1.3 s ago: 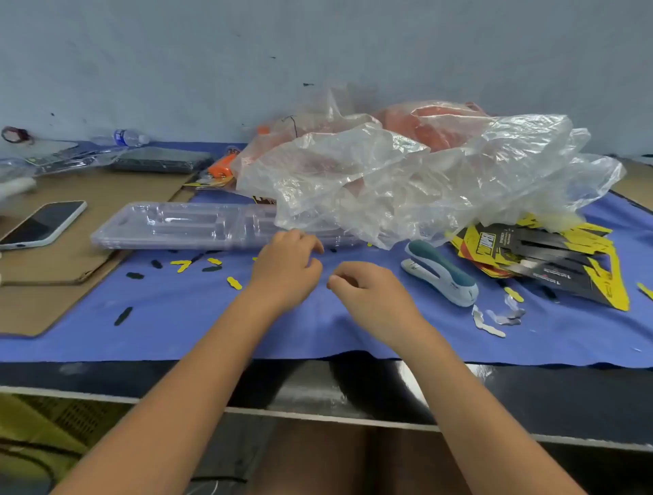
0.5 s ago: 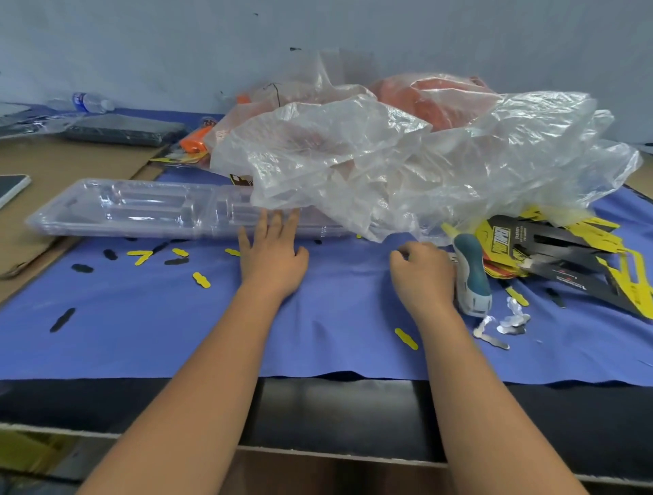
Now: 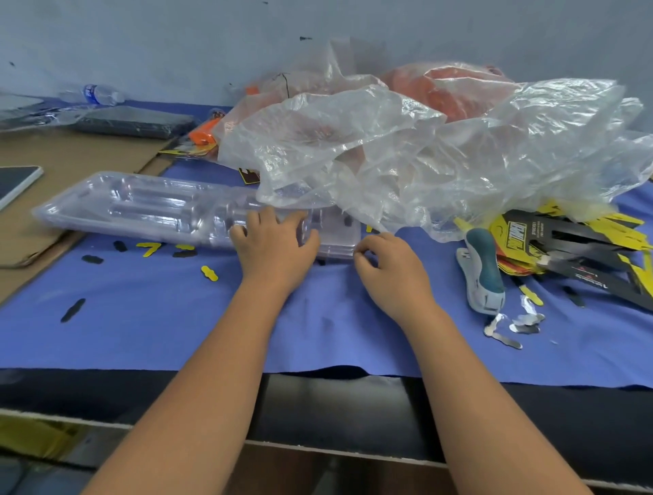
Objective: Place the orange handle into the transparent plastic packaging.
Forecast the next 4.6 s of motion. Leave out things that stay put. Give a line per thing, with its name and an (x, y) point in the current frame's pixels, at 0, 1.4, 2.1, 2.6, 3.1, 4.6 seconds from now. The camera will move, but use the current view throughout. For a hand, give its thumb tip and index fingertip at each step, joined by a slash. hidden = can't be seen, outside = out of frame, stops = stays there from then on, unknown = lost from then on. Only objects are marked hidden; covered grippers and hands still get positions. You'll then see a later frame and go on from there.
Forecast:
stack of clear plastic clamshells: (202, 214) (193, 227) (198, 232) (201, 229) (188, 219) (172, 188)
clear plastic clamshell package: hidden (189, 200) (200, 202) (260, 171) (315, 174) (275, 267)
left hand: (309, 228)/(300, 215) (319, 215)/(301, 210) (316, 208)/(313, 213) (360, 261)/(353, 235) (256, 246)/(284, 224) (353, 305)/(362, 264)
right hand: (363, 254)/(359, 260) (342, 250)/(345, 227) (362, 237)/(365, 220) (454, 197)/(456, 206) (455, 212)/(456, 222) (466, 240)/(459, 240)

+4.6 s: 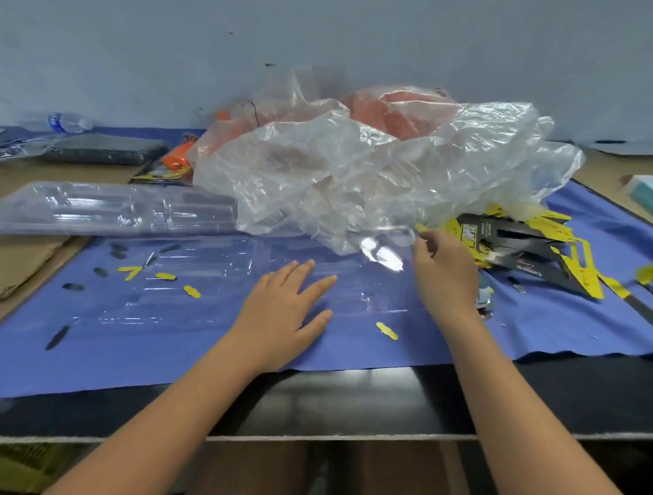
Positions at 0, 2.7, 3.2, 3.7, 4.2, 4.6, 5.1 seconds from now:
clear plastic clamshell package: (255, 281) (256, 273) (256, 273) (256, 273) (256, 273) (250, 262) (255, 263)
orange handlebar grip: hidden hidden hidden hidden (415, 191) (435, 206) (304, 216)
large translucent plastic bag of grips: (449, 163) (447, 158) (439, 164) (434, 166) (434, 160) (438, 155) (438, 155)
left hand: (328, 309)/(334, 272) (361, 188)/(336, 177) (356, 184)/(344, 180) (360, 187)/(349, 192) (354, 212)/(348, 192) (342, 293)/(325, 243) (306, 226)/(311, 215)

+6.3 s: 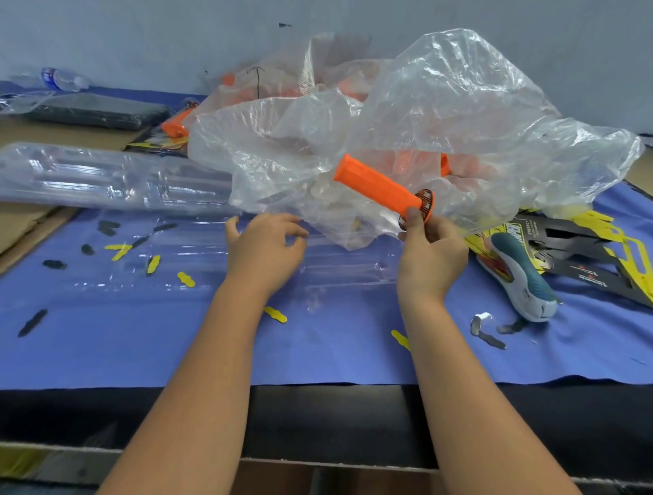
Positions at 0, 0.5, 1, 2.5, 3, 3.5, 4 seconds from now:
clear plastic clamshell package: (240, 255) (237, 253) (238, 253) (219, 235) stops
orange handlebar grip: (383, 189) (377, 205) (341, 252) (337, 259) stops
translucent plastic bag with black mark: (273, 128) (273, 128) (273, 128) (273, 128) (257, 121) (263, 76) (259, 71)
left hand: (294, 234)/(307, 233) (280, 233)/(299, 224) (283, 229)/(297, 225) (270, 193)/(272, 199) (270, 194)/(273, 205) (274, 202)/(273, 200) (260, 173)/(221, 139)
right hand: (413, 205)/(408, 217) (426, 207)/(412, 232) (383, 231)/(395, 258) (298, 24)/(292, 10) (280, 95)/(291, 103) outside (302, 126)/(300, 140)

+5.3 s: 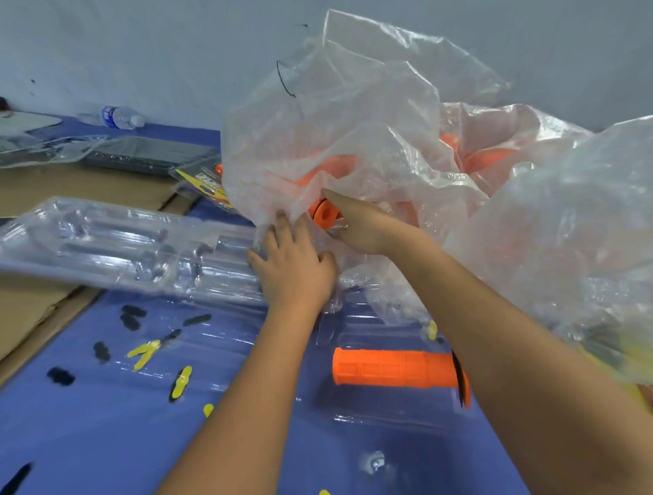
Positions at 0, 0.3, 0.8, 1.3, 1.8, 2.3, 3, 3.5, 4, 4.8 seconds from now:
clear plastic clamshell package: (265, 357) (265, 357) (265, 357) (270, 430) (297, 364) (291, 360) stops
orange handlebar grip: (324, 212) (321, 218) (375, 231) (492, 278) (493, 324) (461, 317) (418, 333) (421, 338) (410, 336) (387, 348)
left hand: (319, 252)/(297, 215) (319, 251)/(288, 207) (315, 241)/(297, 210) (369, 338)/(366, 330) (444, 381)/(405, 325) (390, 321)/(377, 287) (413, 340)/(409, 309) (417, 346)/(412, 313) (411, 342)/(414, 319) (341, 329)/(343, 318)
right hand: (330, 230)/(318, 217) (335, 228)/(324, 221) (391, 223)/(401, 221) (528, 296)/(536, 288) (533, 331)/(545, 331) (498, 328)/(501, 322) (445, 356)/(430, 324) (453, 341)/(447, 323) (448, 345)/(461, 333) (427, 344)/(421, 324)

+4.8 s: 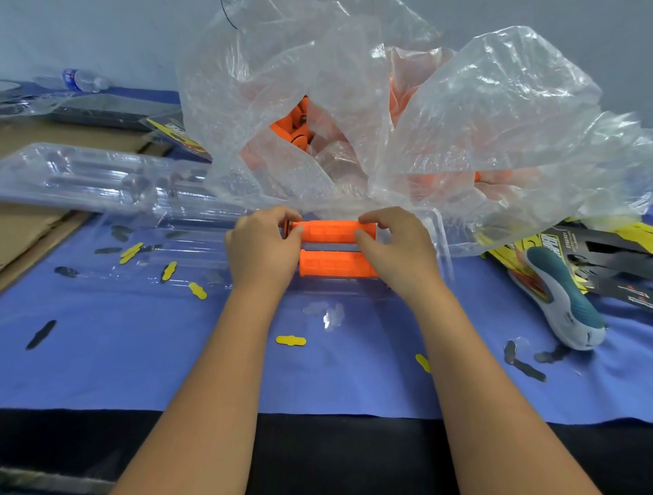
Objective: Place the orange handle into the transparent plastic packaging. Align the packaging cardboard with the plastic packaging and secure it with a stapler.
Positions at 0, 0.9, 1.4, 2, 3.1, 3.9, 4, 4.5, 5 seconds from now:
teal and white stapler: (560, 297) (569, 301) (575, 305) outside outside stops
yellow and black packaging card: hidden hidden hidden hidden (613, 321) (494, 224) (487, 221) (506, 237) (513, 242)
left hand: (295, 223)/(297, 217) (464, 264)/(462, 259) (505, 275)/(505, 261) (497, 292)/(509, 271) (513, 265)/(529, 250) (437, 238)/(416, 165) (427, 241)/(398, 169) (437, 234)/(433, 231) (432, 233)/(432, 232)
right hand: (360, 228)/(357, 216) (542, 260)/(569, 243) (590, 308)/(587, 303) outside (526, 285)/(529, 291) (446, 247)/(455, 252) (439, 240)/(443, 243) (461, 253)/(455, 259) (457, 250)/(460, 243)

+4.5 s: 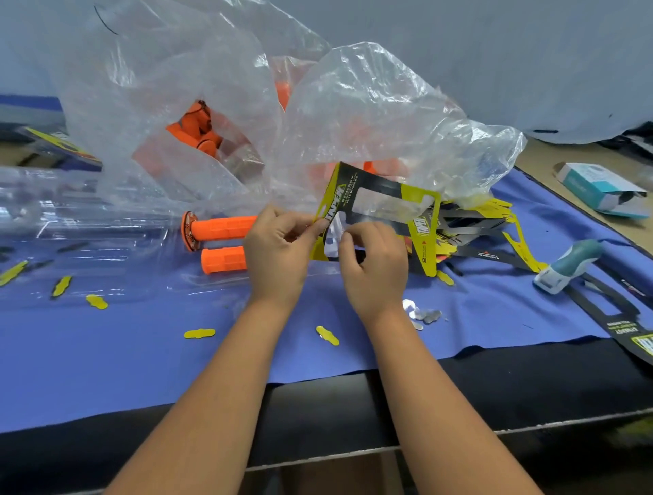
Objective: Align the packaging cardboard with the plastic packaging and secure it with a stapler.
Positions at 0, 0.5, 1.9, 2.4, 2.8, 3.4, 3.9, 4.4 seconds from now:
yellow and black packaging card: (380, 216) (385, 219) (391, 235) (389, 234) (390, 234) (388, 234) (417, 251) (411, 210)
yellow and black packaging card: hidden hidden (409, 240) (409, 239) (412, 237) (413, 236) (425, 263) (426, 241)
left hand: (326, 219)/(321, 217) (322, 219)/(320, 217) (334, 231)/(344, 221) (361, 246)/(353, 227) (337, 233)/(340, 209) (386, 272)/(364, 239) (343, 227)/(337, 252) (357, 194)/(335, 215)
right hand: (348, 234)/(346, 240) (345, 231)/(347, 225) (358, 227)/(351, 224) (356, 226)/(359, 230) (370, 221)/(368, 230) (374, 220)/(376, 228) (368, 224)/(369, 223) (354, 236)/(350, 232)

